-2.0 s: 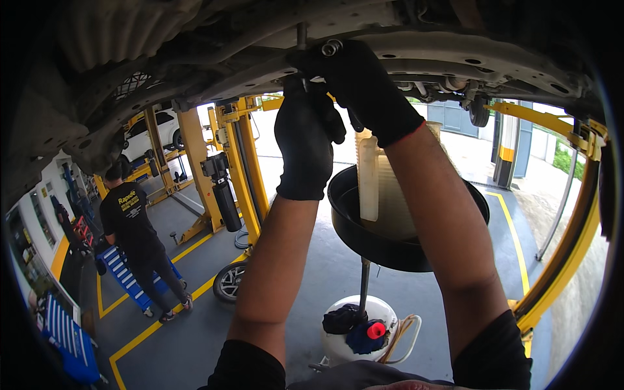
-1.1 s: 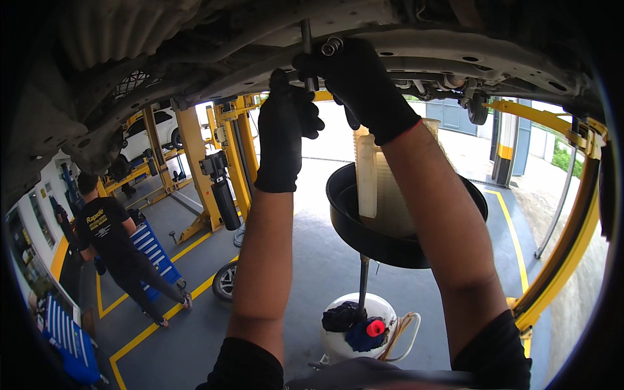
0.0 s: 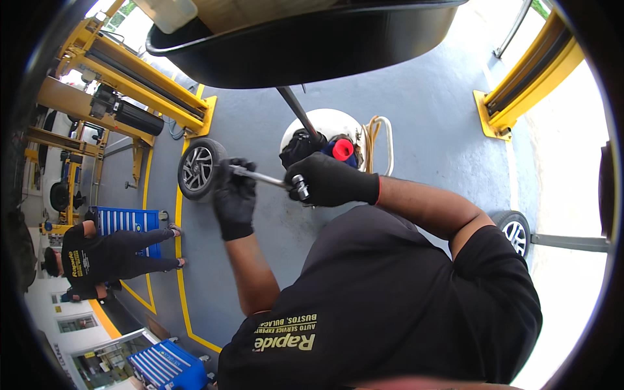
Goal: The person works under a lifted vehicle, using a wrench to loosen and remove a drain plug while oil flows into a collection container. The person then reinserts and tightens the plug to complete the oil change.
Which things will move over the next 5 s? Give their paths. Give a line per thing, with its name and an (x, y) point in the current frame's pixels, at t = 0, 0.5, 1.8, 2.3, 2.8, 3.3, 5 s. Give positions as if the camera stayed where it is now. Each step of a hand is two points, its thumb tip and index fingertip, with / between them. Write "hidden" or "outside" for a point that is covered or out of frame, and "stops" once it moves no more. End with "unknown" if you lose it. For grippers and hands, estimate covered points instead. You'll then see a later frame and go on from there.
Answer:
chrome socket extension bar: (263, 177) (395, 181) (281, 290) (270, 258) (272, 237) (193, 177) hidden
short chrome socket: (301, 187) (407, 188) (332, 150) hidden hidden hidden hidden
dark-handled ratchet wrench: hidden hidden (321, 173) (314, 158) (317, 153) hidden hidden
left hand: (217, 165)/(228, 161) (344, 145)/(337, 141) (271, 287)/(274, 288) (260, 253)/(264, 255) (262, 232)/(267, 234) (179, 164)/(188, 167) unknown
right hand: (295, 195)/(296, 188) (402, 195)/(406, 198) (324, 154)/(322, 156) (321, 146)/(316, 147) (316, 173)/(317, 166) (238, 208)/(229, 208) unknown

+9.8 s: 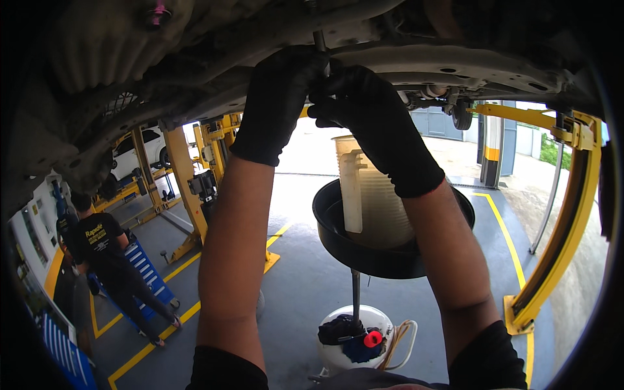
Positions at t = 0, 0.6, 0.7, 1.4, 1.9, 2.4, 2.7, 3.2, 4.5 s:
chrome socket extension bar: (322, 51) (320, 51) (325, 57) (289, 308) (397, 360) (429, 360) (497, 280) (398, 100) (359, 56)
left hand: (325, 65)/(330, 63) (319, 63)/(324, 58) (316, 64)/(320, 49) (259, 274)/(264, 267) (370, 331)/(368, 331) (372, 332)/(365, 336) (379, 334)/(379, 323) (403, 191)/(390, 122) (370, 108)/(351, 100)
right hand: (317, 107)/(321, 93) (317, 112)/(313, 98) (323, 116)/(319, 102) (312, 338)/(310, 335) (402, 370)/(400, 366) (430, 370)/(432, 364) (482, 299)/(481, 287) (411, 135)/(394, 128) (354, 72)/(353, 68)

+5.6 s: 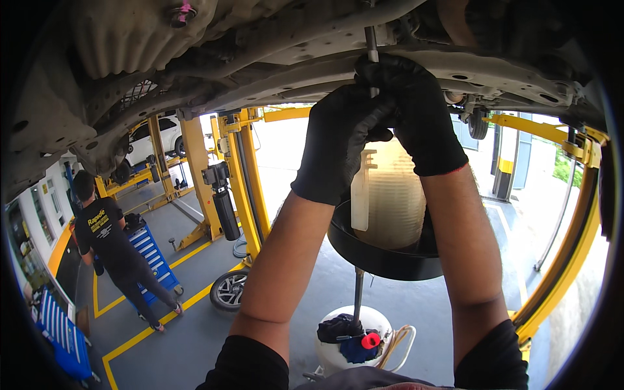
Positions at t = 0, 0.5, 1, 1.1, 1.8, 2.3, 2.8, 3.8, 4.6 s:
chrome socket extension bar: (372, 58) (371, 56) (369, 62) (370, 60) (371, 59) (387, 63) (437, 113) (409, 101) (396, 93)
left hand: (381, 95)/(388, 96) (375, 93)/(385, 92) (373, 89)/(392, 94) (376, 91)/(395, 97) (365, 89)/(389, 96) (393, 109)/(398, 120) (394, 125)/(389, 119) (382, 109)/(364, 109) (405, 116)/(386, 107)
right hand: (376, 70)/(361, 66) (379, 68)/(362, 63) (381, 69)/(363, 62) (383, 66)/(367, 58) (382, 78)/(362, 64) (402, 90)/(375, 79) (440, 142)/(423, 128) (410, 95)/(397, 101) (399, 82)/(389, 76)

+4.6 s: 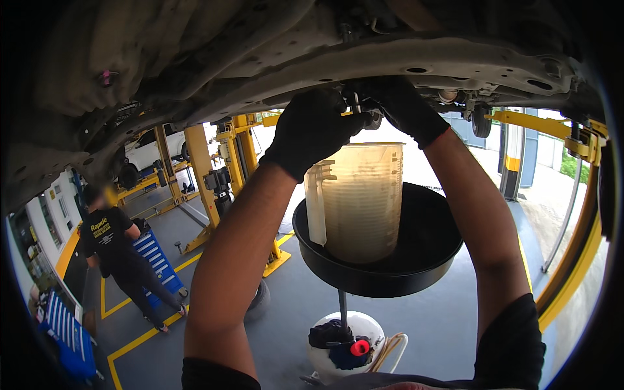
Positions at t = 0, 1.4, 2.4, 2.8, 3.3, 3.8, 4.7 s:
chrome socket extension bar: (355, 97) (354, 83) stops
left hand: (364, 121)/(344, 113) (368, 115)/(359, 107) (378, 108)/(374, 102) (369, 109)/(363, 104) (368, 108)/(364, 101) (367, 107)/(363, 101) (381, 107)/(373, 103)
right hand: (357, 84)/(348, 79) (364, 88)/(353, 82) (367, 96)/(359, 86) (362, 94)/(354, 84) (365, 91)/(356, 87) (362, 90)/(356, 87) (361, 86)/(358, 83)

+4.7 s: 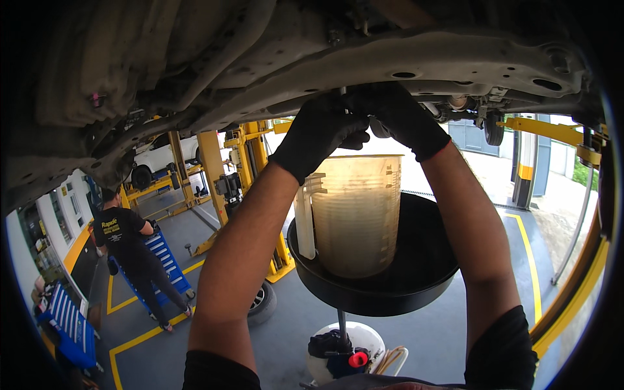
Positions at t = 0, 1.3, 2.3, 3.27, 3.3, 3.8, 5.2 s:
chrome socket extension bar: (343, 93) (342, 95) (347, 93) (350, 103) (350, 101) (355, 97) (373, 360)
left hand: (371, 118)/(365, 113) (359, 112)/(355, 109) (366, 124)/(361, 111) (359, 119)/(356, 117) (359, 118)/(357, 117) (364, 131)/(348, 119) (291, 349)/(294, 344)
right hand: (350, 95)/(347, 93) (352, 100)/(346, 98) (355, 101)/(346, 92) (358, 100)/(348, 100) (360, 100)/(350, 101) (358, 100)/(351, 98) (398, 360)/(393, 350)

